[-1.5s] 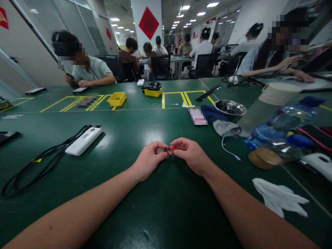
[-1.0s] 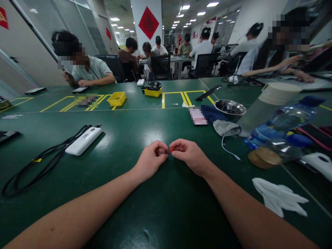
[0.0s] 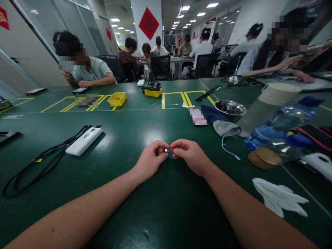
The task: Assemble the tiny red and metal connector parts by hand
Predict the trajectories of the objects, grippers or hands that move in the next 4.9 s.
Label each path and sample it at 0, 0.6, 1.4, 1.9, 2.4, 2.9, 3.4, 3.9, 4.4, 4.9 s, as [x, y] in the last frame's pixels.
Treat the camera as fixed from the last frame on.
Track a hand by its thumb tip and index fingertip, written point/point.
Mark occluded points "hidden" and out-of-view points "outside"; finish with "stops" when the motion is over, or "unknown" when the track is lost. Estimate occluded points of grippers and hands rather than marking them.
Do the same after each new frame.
left hand: [168, 155]/[169, 149] [168, 152]/[169, 149] [168, 151]/[168, 147] [167, 151]/[168, 148] [167, 152]/[169, 147] [169, 151]/[168, 148] [167, 149]/[168, 145] [167, 149]/[168, 144] [168, 150]/[170, 146] [167, 148]/[167, 150]
right hand: [173, 152]/[171, 148] [172, 152]/[172, 148] [173, 151]/[172, 147] [173, 153]/[171, 149] [173, 152]/[172, 148] [172, 153]/[172, 149] [169, 154]/[172, 151] [169, 157]/[165, 146] [169, 156]/[165, 145] [171, 151]/[167, 147]

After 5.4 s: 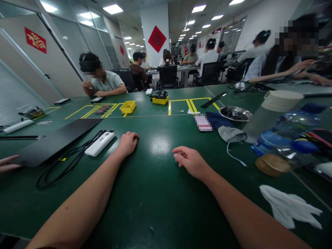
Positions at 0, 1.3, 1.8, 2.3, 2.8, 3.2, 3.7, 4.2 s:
tiny red plastic part: hidden [115, 140] [143, 144] [167, 155] [176, 159] [176, 158] [171, 158] [173, 159]
tiny metal connector part: hidden [120, 139] [120, 139] [120, 139] [172, 153] [170, 151] [163, 150] [169, 155]
left hand: [137, 140]/[139, 139] [113, 130]/[119, 129] [140, 128]/[150, 130] [162, 151]/[169, 145] [171, 157]/[177, 148] [170, 154]/[171, 151] [165, 150]/[166, 146] [173, 158]/[174, 153]
right hand: [175, 156]/[173, 154] [175, 157]/[172, 157] [176, 155]/[173, 156] [184, 156]/[179, 157] [180, 158]/[177, 156] [179, 159]/[178, 159] [177, 160]/[175, 159] [175, 162]/[174, 161]

